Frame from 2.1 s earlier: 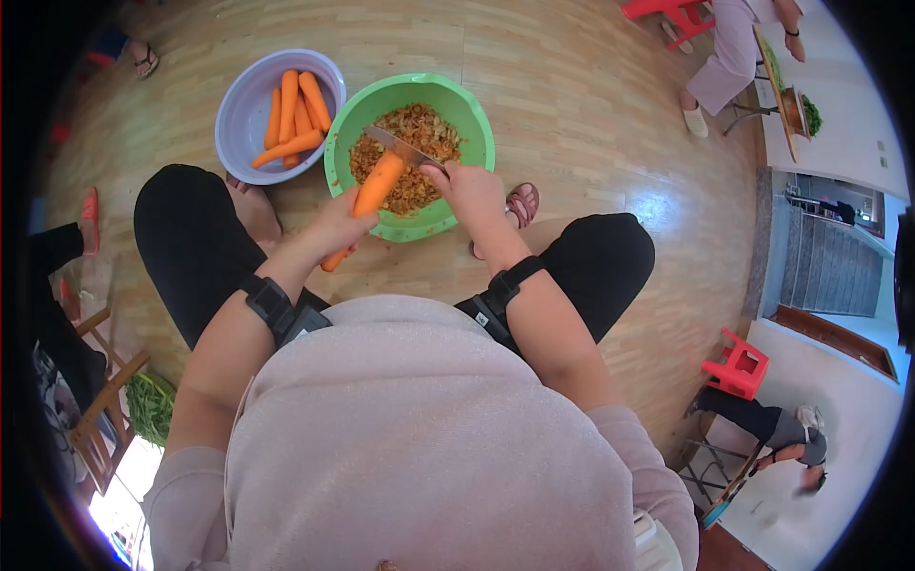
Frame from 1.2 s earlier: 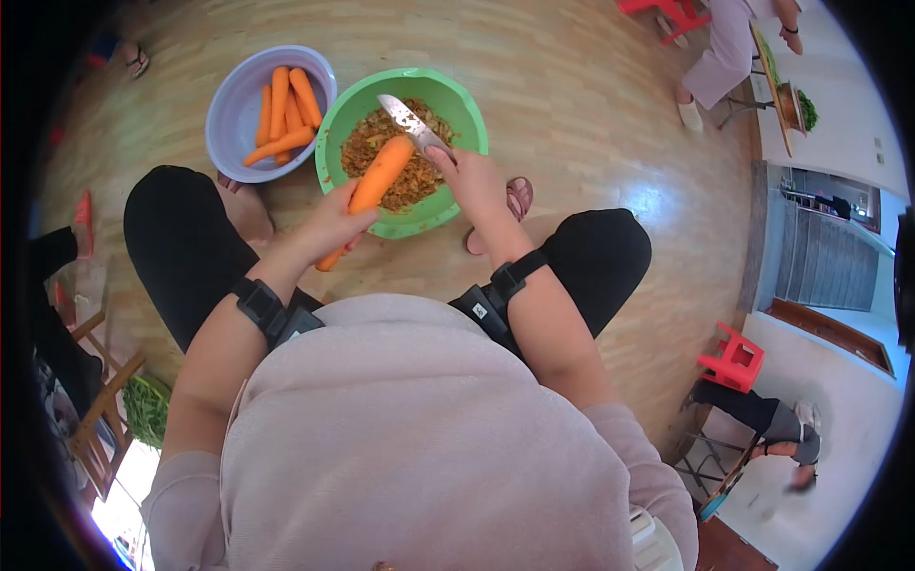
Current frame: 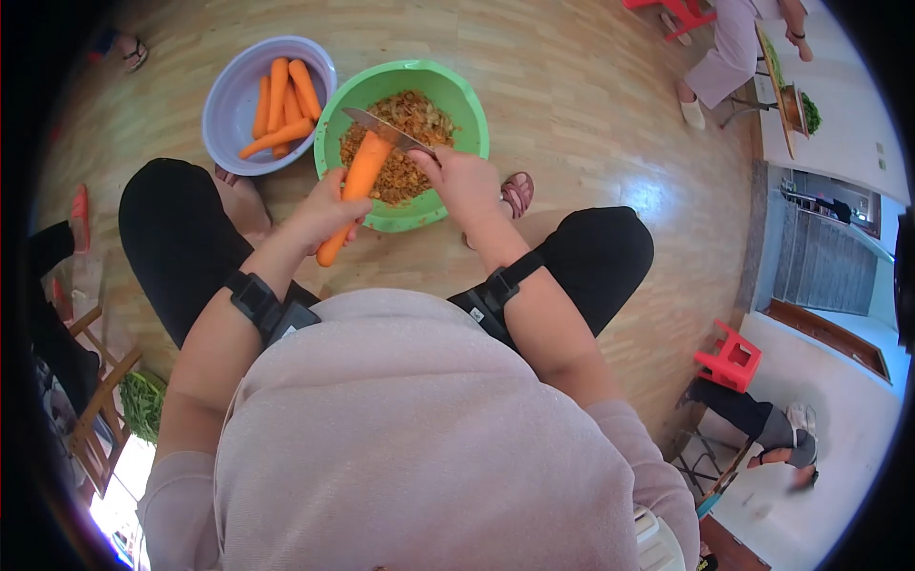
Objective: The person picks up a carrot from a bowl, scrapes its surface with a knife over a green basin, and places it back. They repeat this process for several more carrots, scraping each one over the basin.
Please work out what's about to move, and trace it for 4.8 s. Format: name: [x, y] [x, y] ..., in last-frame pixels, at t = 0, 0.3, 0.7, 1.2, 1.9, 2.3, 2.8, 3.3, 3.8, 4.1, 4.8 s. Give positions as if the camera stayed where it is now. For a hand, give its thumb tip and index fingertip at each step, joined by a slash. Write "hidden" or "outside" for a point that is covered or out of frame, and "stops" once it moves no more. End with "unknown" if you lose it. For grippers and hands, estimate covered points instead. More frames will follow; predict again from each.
orange carrot: [355, 193] [355, 187] [356, 191] [354, 194] [367, 184] [370, 182] [362, 193] [357, 192] [361, 190] stops
kitchen knife: [399, 138] [367, 163] [370, 163] [374, 155] [431, 125] [436, 109] [424, 137] [392, 146] [385, 147] [422, 127] [420, 122]
left hand: [368, 201]/[359, 179] [369, 204]/[363, 182] [369, 207]/[365, 185] [366, 211]/[362, 187] [378, 210]/[377, 180] [382, 211]/[380, 174] [371, 213]/[364, 186] stops
right hand: [408, 158]/[436, 167] [387, 184]/[417, 191] [394, 175]/[422, 184] [399, 172]/[426, 179] [439, 146]/[459, 161] [444, 133]/[459, 151] [427, 155]/[448, 167] [405, 167]/[431, 180] [404, 167]/[429, 179] [434, 147]/[454, 163] [434, 143]/[449, 163]

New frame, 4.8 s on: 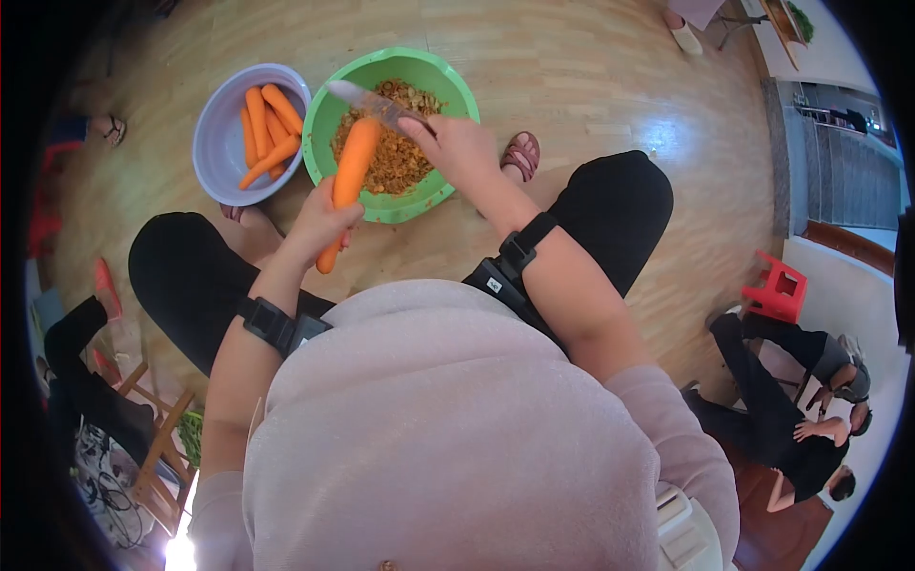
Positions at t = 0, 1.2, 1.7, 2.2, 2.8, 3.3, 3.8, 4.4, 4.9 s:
kitchen knife: [386, 110] [396, 120] [398, 128] [399, 135] [393, 134] [350, 173] [356, 165] [365, 143] [383, 114]

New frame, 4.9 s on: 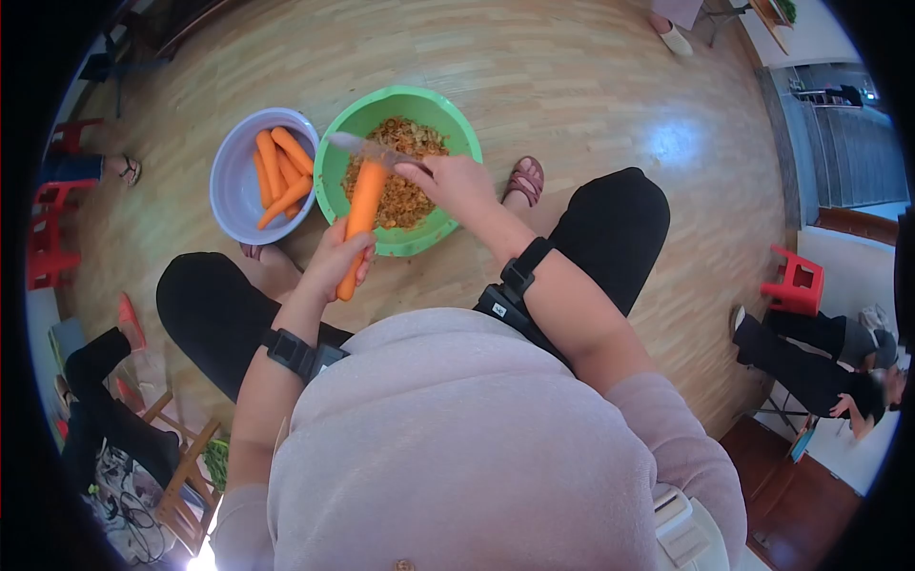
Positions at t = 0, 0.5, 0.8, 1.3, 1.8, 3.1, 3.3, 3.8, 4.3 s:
kitchen knife: [385, 156] [395, 151] [407, 150] [403, 154] [368, 196] [402, 171] [400, 164] [355, 206] [377, 178]
right hand: [402, 172]/[426, 180] [408, 165]/[431, 175] [418, 165]/[441, 176] [414, 169]/[439, 179] [387, 204]/[410, 203] [409, 187]/[428, 193] [417, 180]/[441, 188] [382, 204]/[405, 206] [398, 189]/[425, 194]

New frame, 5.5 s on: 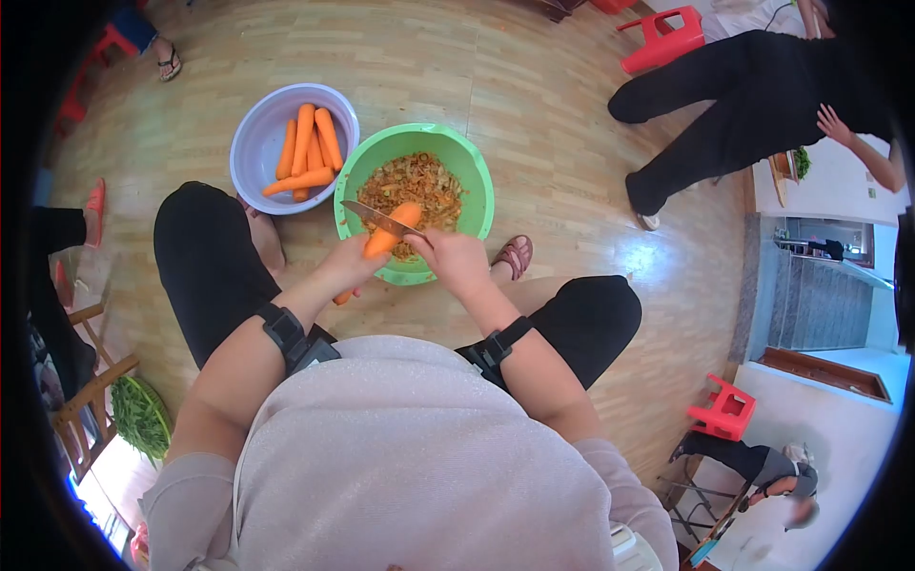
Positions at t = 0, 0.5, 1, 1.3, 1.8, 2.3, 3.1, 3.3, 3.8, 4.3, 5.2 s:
kitchen knife: [392, 226] [418, 204] [431, 209] [394, 225] [405, 209] [422, 203] [392, 218] [426, 202] [428, 201] [460, 186] [417, 205]
left hand: [388, 257]/[377, 252] [388, 260]/[378, 251] [381, 260]/[373, 249] [378, 258]/[372, 244] [370, 256]/[363, 235] [364, 252]/[360, 229] [366, 256]/[364, 231] [378, 259]/[373, 241] [380, 259]/[378, 245] [401, 272]/[397, 247] [391, 252]/[385, 244]
right hand: [410, 237]/[431, 243] [435, 223]/[452, 235] [436, 223]/[453, 236] [414, 235]/[434, 244] [422, 227]/[440, 240] [436, 222]/[452, 236] [410, 236]/[430, 243] [434, 222]/[453, 234] [438, 220]/[458, 232] [447, 203]/[446, 211] [431, 220]/[445, 229]

